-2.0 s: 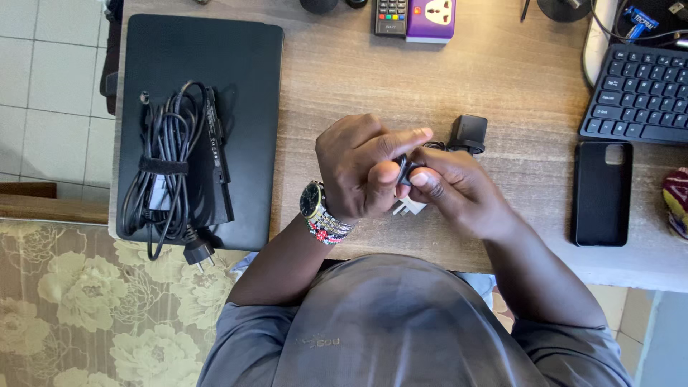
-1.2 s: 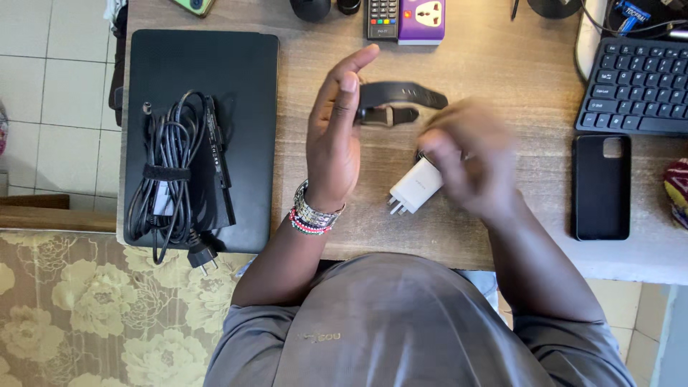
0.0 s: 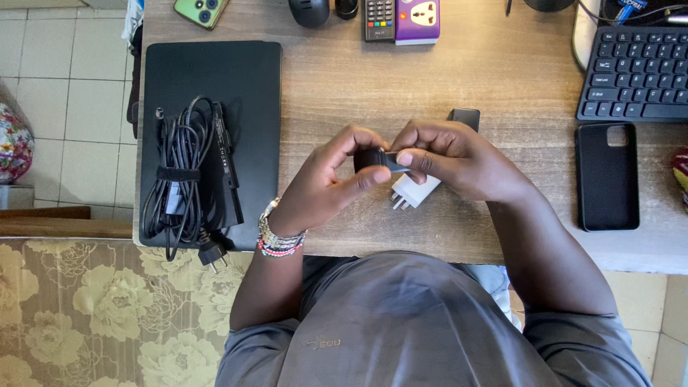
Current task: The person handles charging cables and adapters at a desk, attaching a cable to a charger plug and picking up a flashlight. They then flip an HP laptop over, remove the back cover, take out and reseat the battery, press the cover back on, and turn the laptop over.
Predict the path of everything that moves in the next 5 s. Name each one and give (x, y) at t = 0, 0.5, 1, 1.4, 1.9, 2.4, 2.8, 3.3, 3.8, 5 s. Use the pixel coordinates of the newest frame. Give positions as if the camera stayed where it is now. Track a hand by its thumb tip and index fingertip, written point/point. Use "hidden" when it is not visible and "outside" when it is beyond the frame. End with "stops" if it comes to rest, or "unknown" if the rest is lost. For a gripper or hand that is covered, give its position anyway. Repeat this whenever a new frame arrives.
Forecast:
black smartwatch: (371, 161) (358, 165) (346, 168) (336, 173) (319, 193) (296, 165) (313, 140) (348, 115) (346, 153) (365, 157)
black detachable watch strap half: (396, 161) (377, 168) (360, 173) (439, 181) (428, 165) (420, 219) (434, 100) (450, 103) (459, 93) hidden
left hand: (387, 179)/(382, 158) (374, 174)/(361, 178) (325, 153)/(342, 161) (312, 156)/(338, 169) (288, 184)/(330, 179) (256, 157)/(301, 153) (336, 142)/(323, 131) (400, 164)/(396, 135) (372, 148)/(373, 133) (381, 161)/(376, 133)
right hand: (405, 158)/(394, 161) (373, 194)/(376, 216) (356, 185)/(367, 196) (437, 195)/(419, 215) (434, 177)/(423, 193) (468, 211)/(434, 217) (427, 128)/(416, 104) (435, 122)/(412, 125) (459, 111)/(442, 108) (415, 126)/(414, 133)

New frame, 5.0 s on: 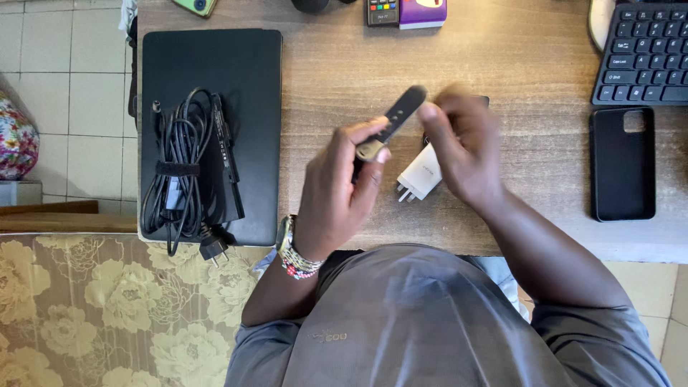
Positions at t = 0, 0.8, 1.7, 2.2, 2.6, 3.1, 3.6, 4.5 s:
black smartwatch: (367, 152) (342, 162) (346, 176) (352, 176) (376, 159) (384, 186) (406, 176) (466, 206)
black detachable watch strap half: hidden (396, 147) (393, 172) (397, 168) (414, 156) (397, 150) (377, 143) (417, 184)
left hand: (384, 155)/(378, 126) (374, 149)/(360, 138) (376, 158)/(364, 148) (372, 159)/(365, 150) (394, 184)/(373, 129) (394, 210)/(388, 144) (397, 201)/(371, 191) (307, 134)/(333, 181)
right hand: (420, 117)/(419, 125) (402, 146)/(400, 130) (388, 169)/(386, 146) (386, 161)/(397, 151) (405, 135)/(409, 119) (408, 194)/(379, 145) (407, 205)/(393, 183) (493, 218)/(456, 209)

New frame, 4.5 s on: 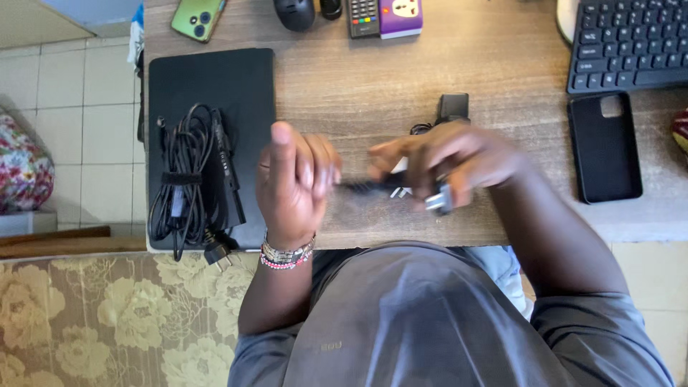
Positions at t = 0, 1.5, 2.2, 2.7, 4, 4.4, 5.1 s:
black smartwatch: (441, 198) (480, 196) (430, 212) (424, 214) (381, 180) (398, 215) (442, 216)
black detachable watch strap half: (393, 181) (418, 189) hidden hidden (356, 140) (370, 165) (390, 199)
black USB charger plug: (454, 109) (419, 145) (377, 195) (361, 200) (333, 184) (350, 207) (361, 191)
left hand: (284, 138)/(313, 182) (409, 173)/(410, 132) (388, 223)/(385, 168) (369, 225)/(376, 172) (355, 204)/(347, 165) (363, 229)/(370, 189) (356, 221)/(364, 175)
right hand: (465, 206)/(433, 201) (514, 189)/(468, 193) (448, 205)/(432, 214) (425, 215)/(417, 215) (426, 157)/(413, 127) (401, 223)/(400, 210) (450, 206)/(437, 228)

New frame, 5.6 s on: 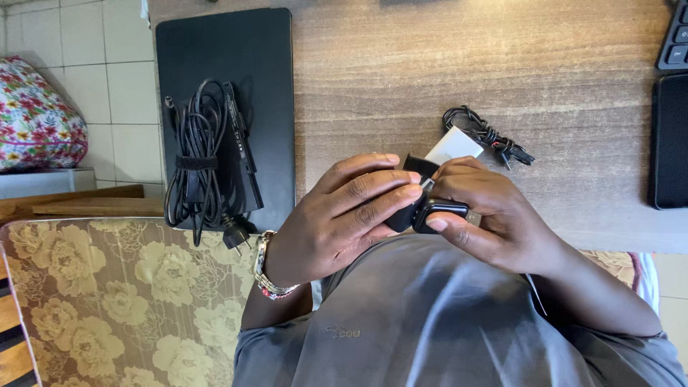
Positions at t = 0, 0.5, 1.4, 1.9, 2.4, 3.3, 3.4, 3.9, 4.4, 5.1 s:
black smartwatch: (442, 216) (425, 195) outside hidden hidden outside outside hidden hidden hidden
black USB charger plug: (400, 216) (370, 206) outside outside outside outside outside hidden hidden hidden
white USB charger plug: (455, 148) (455, 148) (455, 148) (455, 148) (455, 148) (455, 148) (455, 148) (457, 154) (422, 172) (447, 152)
left hand: (399, 240)/(416, 190) (388, 225)/(381, 175) (408, 160)/(387, 110) (407, 138)/(396, 100) (409, 136)/(404, 97) (404, 148)/(397, 113) (405, 147)/(398, 112) (468, 195)/(444, 124) (417, 199)/(425, 137) (435, 188)/(430, 132)
right hand: (430, 228)/(438, 213) (451, 205)/(464, 170) (490, 24)/outside outside outside outside (479, 9)/outside (510, 137)/(506, 111) (499, 163)/(515, 111) (453, 181)/(464, 115)

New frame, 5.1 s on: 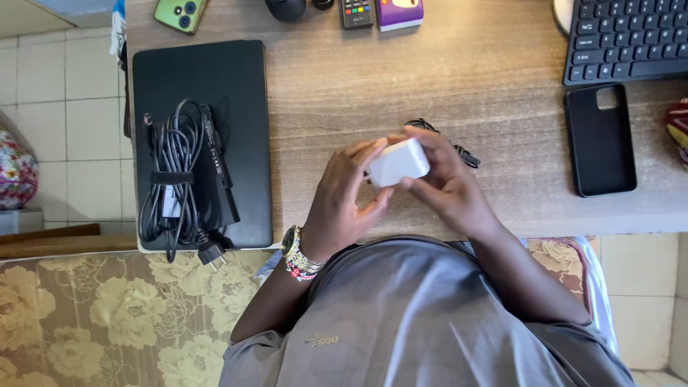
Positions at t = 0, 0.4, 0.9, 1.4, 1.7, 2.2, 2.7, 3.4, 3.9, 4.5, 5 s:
white USB charger plug: (398, 162) (419, 161) (414, 155) (382, 172) (394, 187) (392, 194) (389, 189) (397, 187) stops
thin bundled black cable: (449, 146) (449, 146) (449, 146) (449, 146) (437, 145) (422, 136) (420, 119) (394, 113) (400, 107) (399, 113) (394, 120)
left hand: (390, 192)/(381, 141) (388, 191)/(370, 169) (384, 188)/(371, 161) (384, 194)/(363, 138) (393, 209)/(386, 152) (384, 208)/(379, 159) (400, 213)/(385, 145) (392, 131)/(386, 107) (399, 125)/(391, 109) (400, 134)/(391, 89) (405, 133)/(388, 109)
right hand: (404, 185)/(408, 131) (413, 175)/(435, 135) (409, 169)/(429, 131) (419, 176)/(422, 134) (447, 164)/(449, 133) (438, 151)/(428, 135) (436, 141)/(433, 118) (415, 121)/(397, 117) (402, 132)/(409, 118) (409, 130)/(416, 114) (404, 136)/(406, 118)

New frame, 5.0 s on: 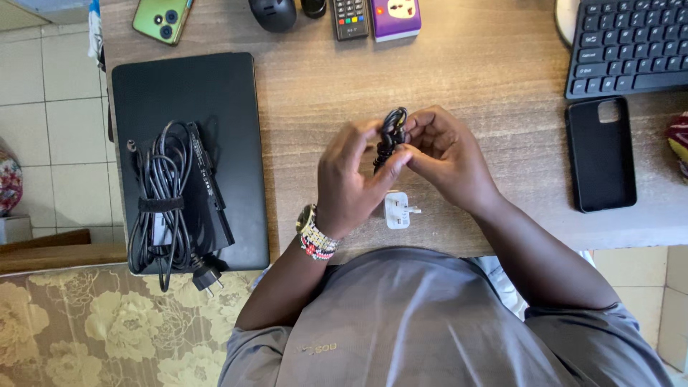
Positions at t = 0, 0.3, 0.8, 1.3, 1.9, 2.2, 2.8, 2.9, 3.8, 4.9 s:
thin bundled black cable: (391, 137) (375, 137) (395, 123) (394, 131) (391, 152) (383, 148) (392, 129) (377, 135) (390, 161) (376, 145)
left hand: (404, 152)/(385, 127) (390, 130)/(372, 129) (388, 142)/(377, 117) (388, 149)/(391, 114) (397, 164)/(403, 135) (378, 154)/(346, 96) (380, 146)/(384, 129) (377, 144)/(372, 114) (389, 170)/(395, 149) (383, 146)/(378, 133)
right hand: (402, 152)/(404, 132) (389, 161)/(392, 142) (407, 140)/(412, 128) (407, 145)/(404, 134) (413, 143)/(418, 128) (417, 141)/(417, 139) (399, 158)/(399, 142) (410, 152)/(404, 139) (411, 165)/(404, 124) (410, 145)/(406, 141)

